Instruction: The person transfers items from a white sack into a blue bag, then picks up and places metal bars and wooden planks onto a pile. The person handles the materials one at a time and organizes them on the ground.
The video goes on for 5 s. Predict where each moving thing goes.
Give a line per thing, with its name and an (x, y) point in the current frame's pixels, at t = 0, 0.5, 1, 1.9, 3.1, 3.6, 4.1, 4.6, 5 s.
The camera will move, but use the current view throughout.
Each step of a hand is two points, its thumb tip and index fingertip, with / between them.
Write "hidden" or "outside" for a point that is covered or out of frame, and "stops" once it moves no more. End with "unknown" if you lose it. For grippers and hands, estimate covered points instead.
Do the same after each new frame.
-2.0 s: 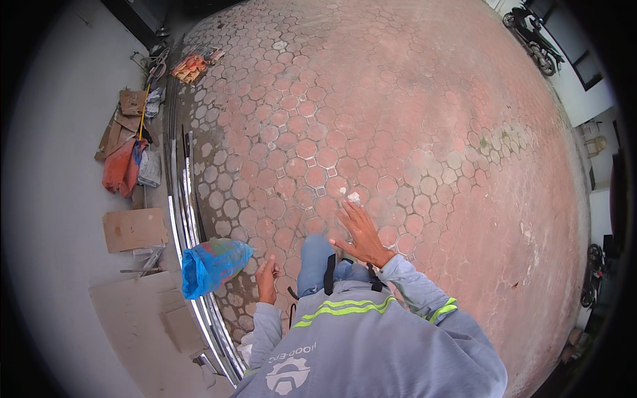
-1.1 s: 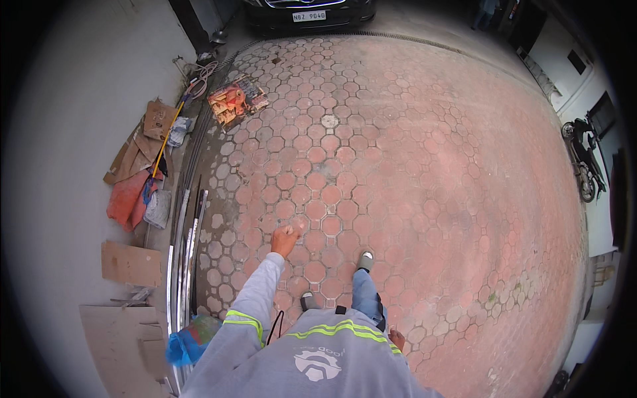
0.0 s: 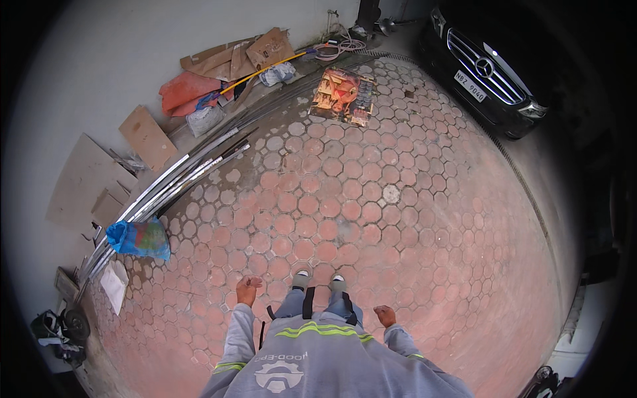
left hand: (256, 281)/(258, 281) (286, 370)/(288, 370) (240, 360)/(243, 359) (213, 362)/(220, 361) (112, 305)/(116, 307) (108, 254)/(109, 252) (127, 242)/(129, 238) (125, 245)/(128, 244) (122, 237)/(123, 238)
right hand: (377, 308)/(376, 307) (380, 245)/(380, 248) (288, 272)/(288, 267) (201, 245)/(206, 246) (142, 255)/(145, 256) (133, 244)/(145, 243) (143, 257)/(147, 257) (140, 256)/(144, 255) (134, 245)/(138, 251)

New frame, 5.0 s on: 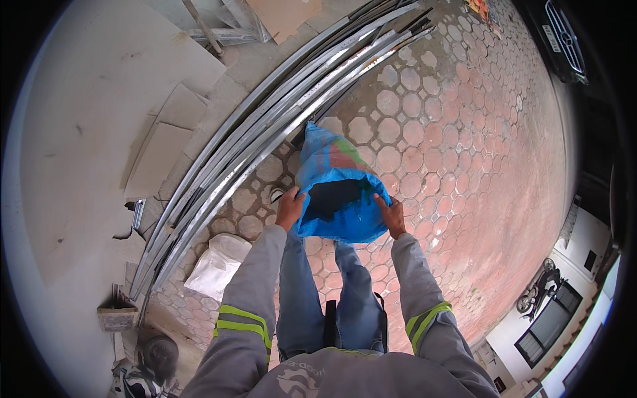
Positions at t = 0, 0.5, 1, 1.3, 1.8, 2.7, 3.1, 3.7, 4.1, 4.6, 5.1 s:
left hand: (306, 193)/(301, 193) (314, 197)/(310, 195) (305, 228)/(302, 223) (296, 214)/(293, 216) (309, 213)/(302, 215) (301, 215)/(293, 218) (308, 218)/(298, 222) (306, 217)/(298, 218) (301, 221)/(299, 215) (303, 199)/(297, 192) (287, 239)/(262, 240)
right hand: (378, 196)/(380, 203) (392, 203)/(400, 209) (372, 242)/(380, 240) (368, 229)/(373, 232) (380, 221)/(375, 227) (370, 230)/(365, 236) (374, 225)/(368, 235) (371, 223)/(370, 231) (376, 230)/(378, 235) (383, 180)/(385, 189) (370, 228)/(373, 224)

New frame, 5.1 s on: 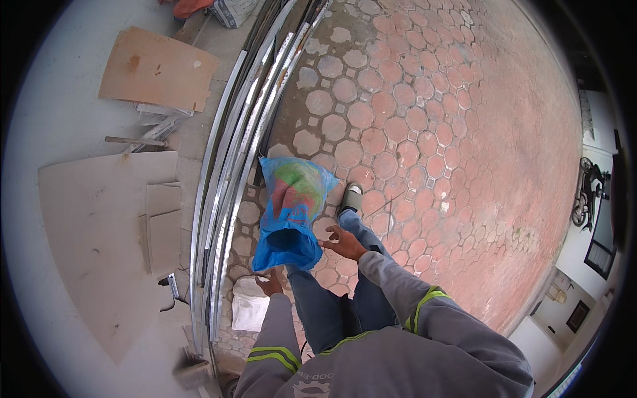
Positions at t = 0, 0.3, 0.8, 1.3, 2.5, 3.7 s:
blue woven sack: (293, 213) (291, 211) (290, 195) (319, 138) (319, 146) hidden
left hand: (274, 269)/(257, 276) (286, 260)/(293, 266) (272, 222)/(273, 226) (280, 167)/(276, 169) (365, 81)/(350, 65) (479, 67)/(472, 67)
right hand: (323, 240)/(332, 232) (400, 232)/(401, 235) (407, 264)/(405, 269) (429, 252)/(424, 255) (449, 173)/(421, 171) (538, 123)/(528, 125)

